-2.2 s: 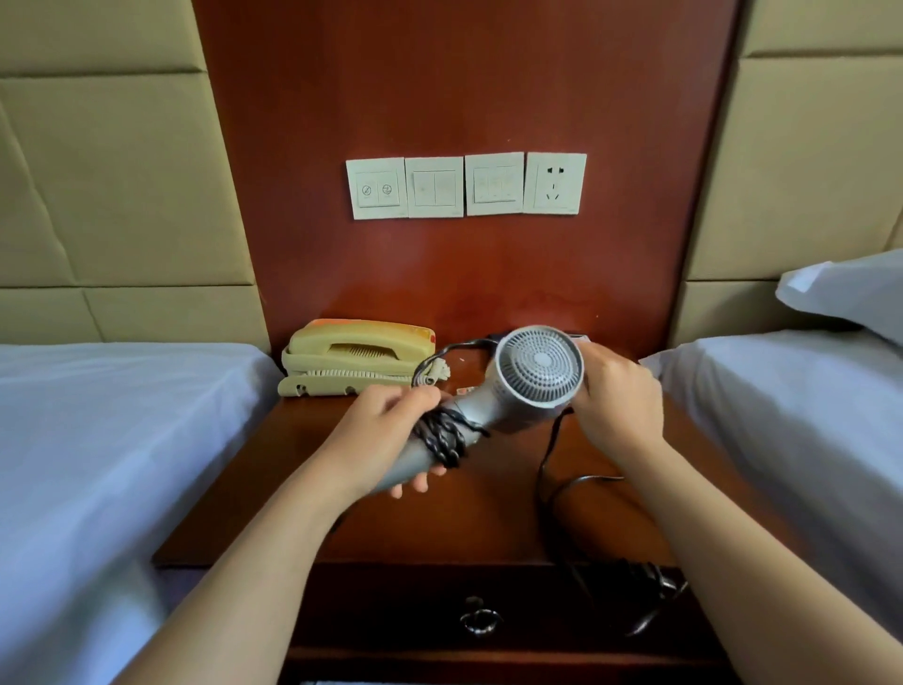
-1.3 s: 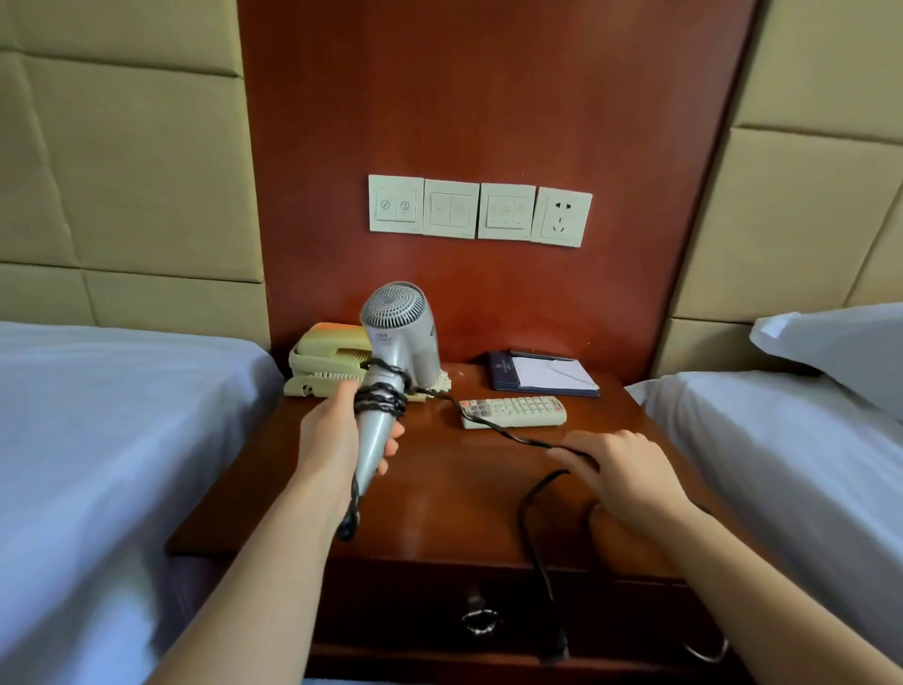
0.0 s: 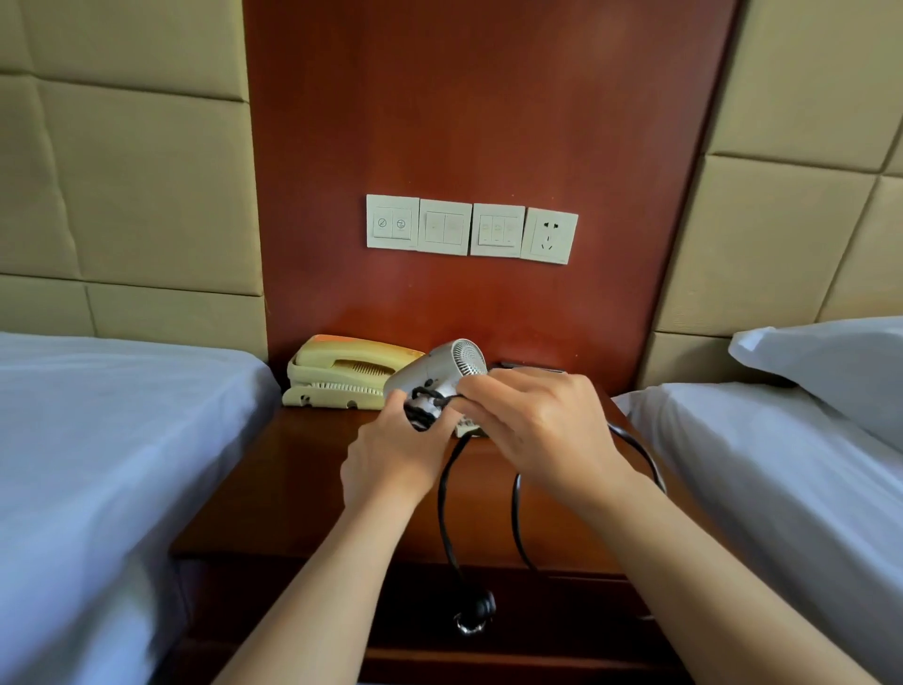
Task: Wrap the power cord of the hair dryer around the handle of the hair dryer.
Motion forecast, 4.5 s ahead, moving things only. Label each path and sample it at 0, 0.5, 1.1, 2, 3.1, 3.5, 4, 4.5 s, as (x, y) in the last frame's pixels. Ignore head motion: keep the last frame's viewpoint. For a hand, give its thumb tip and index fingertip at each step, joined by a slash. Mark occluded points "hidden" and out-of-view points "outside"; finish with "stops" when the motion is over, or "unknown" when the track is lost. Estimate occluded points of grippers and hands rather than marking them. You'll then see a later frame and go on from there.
silver hair dryer with black cord: (430, 386) (419, 369) (487, 426) (434, 352) (441, 381) (516, 426) (557, 474) (499, 442)
left hand: (445, 401)/(418, 405) (398, 378)/(405, 382) (434, 407)/(445, 437) (390, 364)/(430, 412) (403, 403)/(431, 439) (475, 401)/(459, 438) (568, 455)/(522, 448) (485, 419)/(459, 441)
right hand: (460, 383)/(475, 402) (561, 390)/(595, 409) (584, 323)/(614, 352) (509, 264)/(548, 286) (566, 457)/(586, 474) (551, 421)/(585, 443) (563, 404)/(587, 428) (583, 415)/(643, 448)

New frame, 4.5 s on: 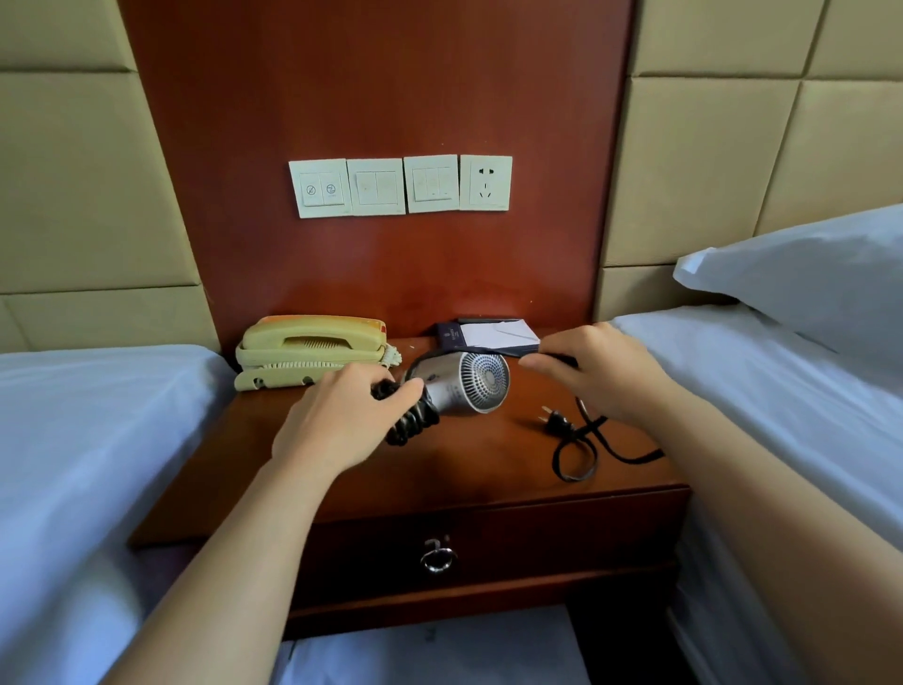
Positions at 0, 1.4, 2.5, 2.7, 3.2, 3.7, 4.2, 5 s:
silver hair dryer with black cord: (437, 391) (451, 362) (454, 419) (422, 415) (412, 410) (463, 426) (479, 398) (407, 335)
left hand: (420, 372)/(401, 396) (425, 350)/(430, 375) (430, 393)/(419, 417) (394, 390)/(384, 418) (386, 387)/(377, 415) (424, 398)/(404, 431) (449, 376)/(444, 420) (376, 344)/(417, 381)
right hand: (516, 353)/(571, 376) (488, 381)/(498, 401) (471, 358)/(511, 359) (492, 339)/(534, 367) (525, 297)/(527, 324) (555, 311)/(583, 335) (572, 345)/(600, 364) (523, 398)/(565, 414)

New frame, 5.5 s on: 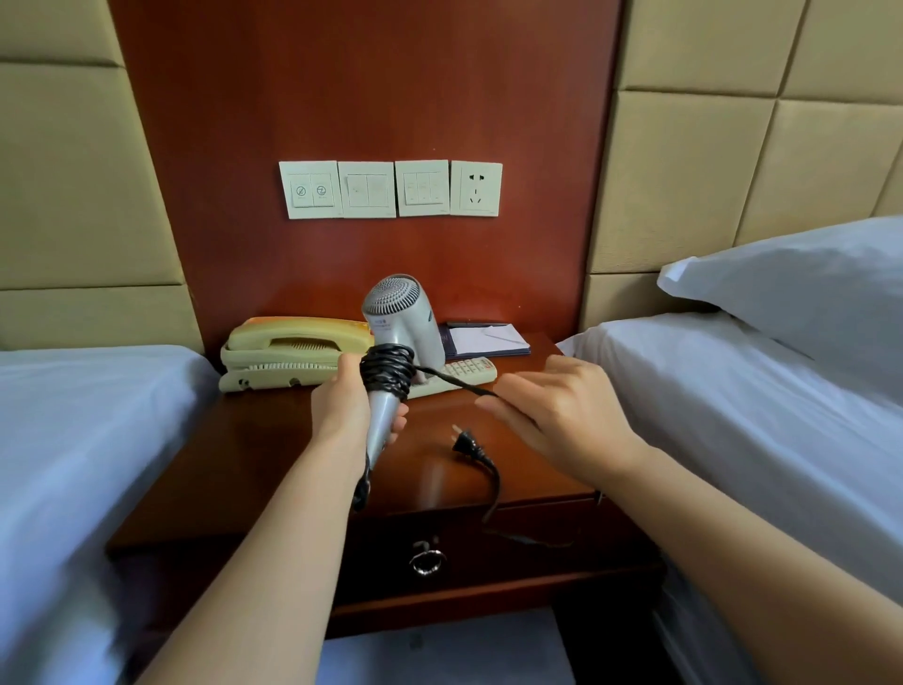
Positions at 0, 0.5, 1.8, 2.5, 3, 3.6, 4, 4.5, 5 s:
silver hair dryer with black cord: (392, 347) (412, 356) (472, 427) (422, 353) (369, 368) (437, 442) (467, 463) (471, 467) (475, 457)
left hand: (365, 364)/(397, 395) (369, 355)/(400, 385) (416, 391)/(429, 389) (355, 359)/(387, 371) (301, 375)/(329, 405) (373, 357)/(380, 417) (440, 424)/(407, 456) (415, 407)/(411, 421) (393, 397)/(411, 409)
right hand: (479, 384)/(519, 406) (432, 407)/(451, 423) (498, 349)/(541, 378) (468, 428)/(491, 463) (394, 439)/(420, 458) (375, 398)/(429, 396) (383, 394)/(441, 400) (430, 384)/(458, 406) (484, 428)/(490, 431)

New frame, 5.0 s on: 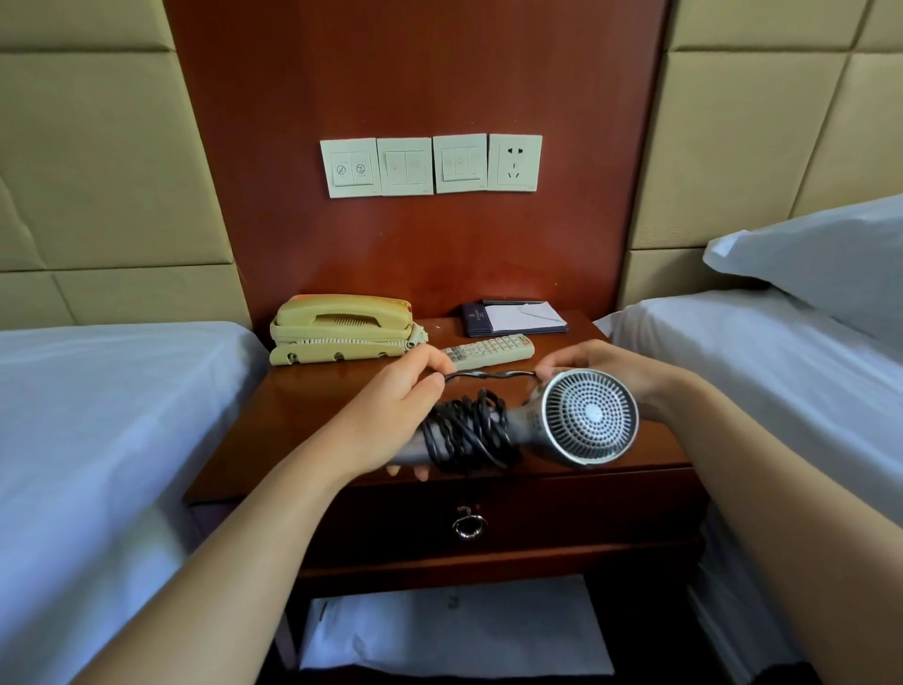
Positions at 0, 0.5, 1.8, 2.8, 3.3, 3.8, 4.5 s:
silver hair dryer with black cord: (519, 427) (485, 379) (486, 421) (484, 397) stops
left hand: (441, 368)/(458, 379) (416, 360)/(442, 375) (444, 325)/(451, 399) (482, 389)/(449, 385) (474, 389)/(459, 360) (481, 396)/(466, 365) (480, 407)/(494, 377)
right hand: (528, 399)/(532, 403) (540, 400)/(541, 408) (439, 421)/(479, 382) (507, 371)/(484, 371) (500, 364)/(503, 370) (534, 346)/(505, 343) (512, 365)/(509, 374)

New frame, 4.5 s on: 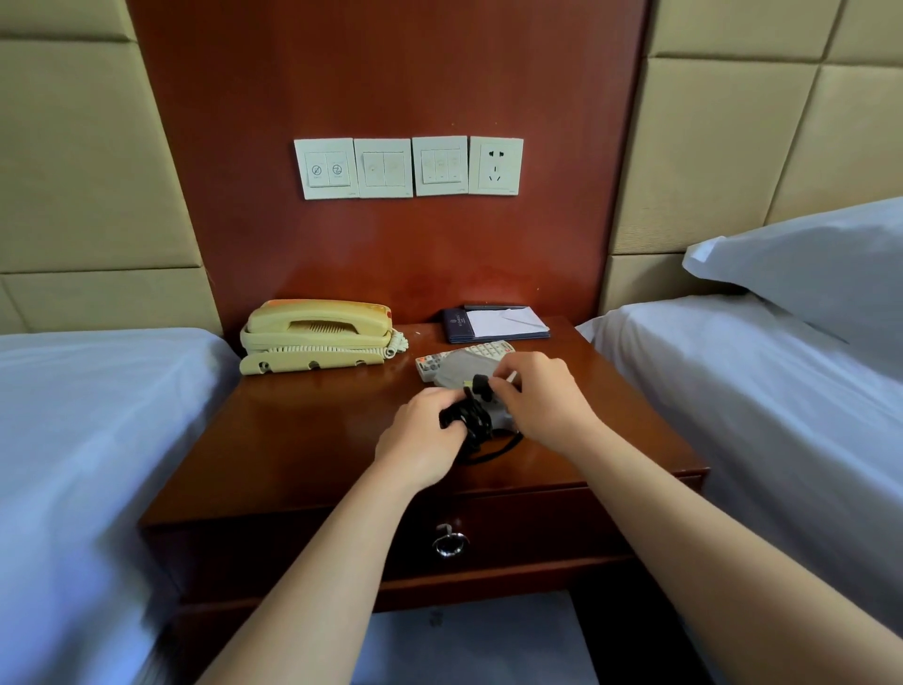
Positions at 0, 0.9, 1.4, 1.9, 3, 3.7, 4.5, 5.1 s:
silver hair dryer with black cord: (470, 403) (477, 396) (473, 411) (474, 417) (481, 417) (484, 417) (497, 409) (493, 389)
left hand: (460, 419)/(475, 387) (461, 418)/(471, 388) (465, 408)/(462, 396) (467, 412)/(469, 403) (481, 426)/(478, 416) (480, 419)/(483, 407) (475, 417)/(499, 404) (453, 390)/(472, 379)
right hand: (494, 375)/(491, 384) (497, 378)/(497, 383) (496, 375)/(483, 383) (482, 381)/(490, 401) (479, 389)/(478, 401) (476, 396)/(474, 363) (520, 392)/(517, 389) (525, 373)/(522, 352)

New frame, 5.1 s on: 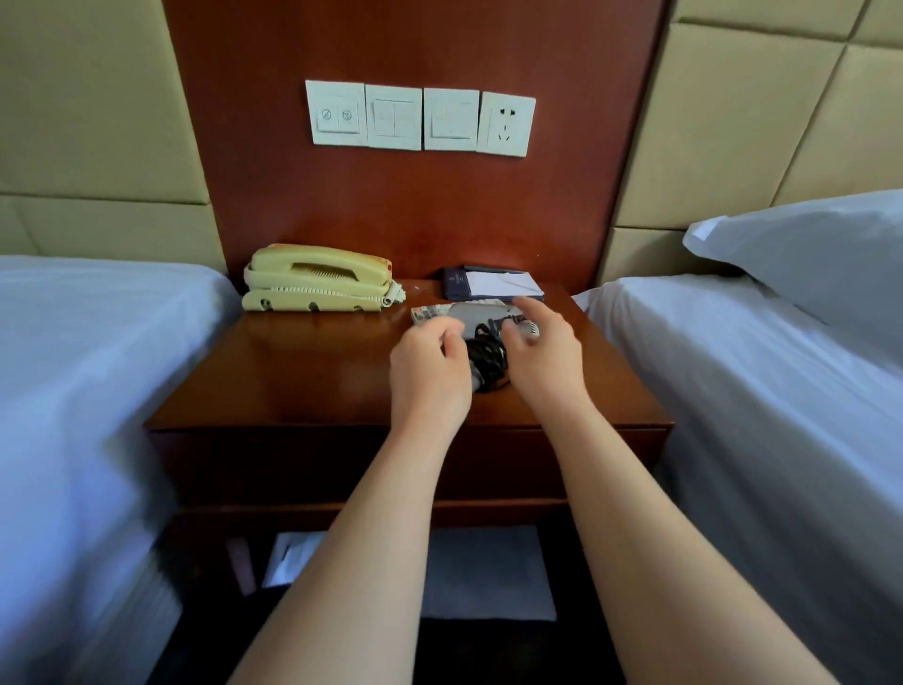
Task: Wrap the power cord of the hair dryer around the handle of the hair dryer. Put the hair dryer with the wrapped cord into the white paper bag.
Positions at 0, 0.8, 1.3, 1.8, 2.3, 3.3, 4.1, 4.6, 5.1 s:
white paper bag: (451, 572) (451, 572) (412, 552) (416, 565) (391, 664) hidden hidden (208, 343) (234, 406)
left hand: (439, 325)/(459, 319) (429, 597)/(429, 603) (422, 630)/(417, 642) (415, 629)/(395, 661) (372, 608)/(374, 601) (197, 425)/(211, 421) outside/(11, 49) unknown
right hand: (509, 318)/(509, 300) (494, 599)/(480, 616) (456, 610)/(455, 630) (487, 629)/(488, 621) (515, 607)/(505, 595) (645, 558)/(614, 639) unknown

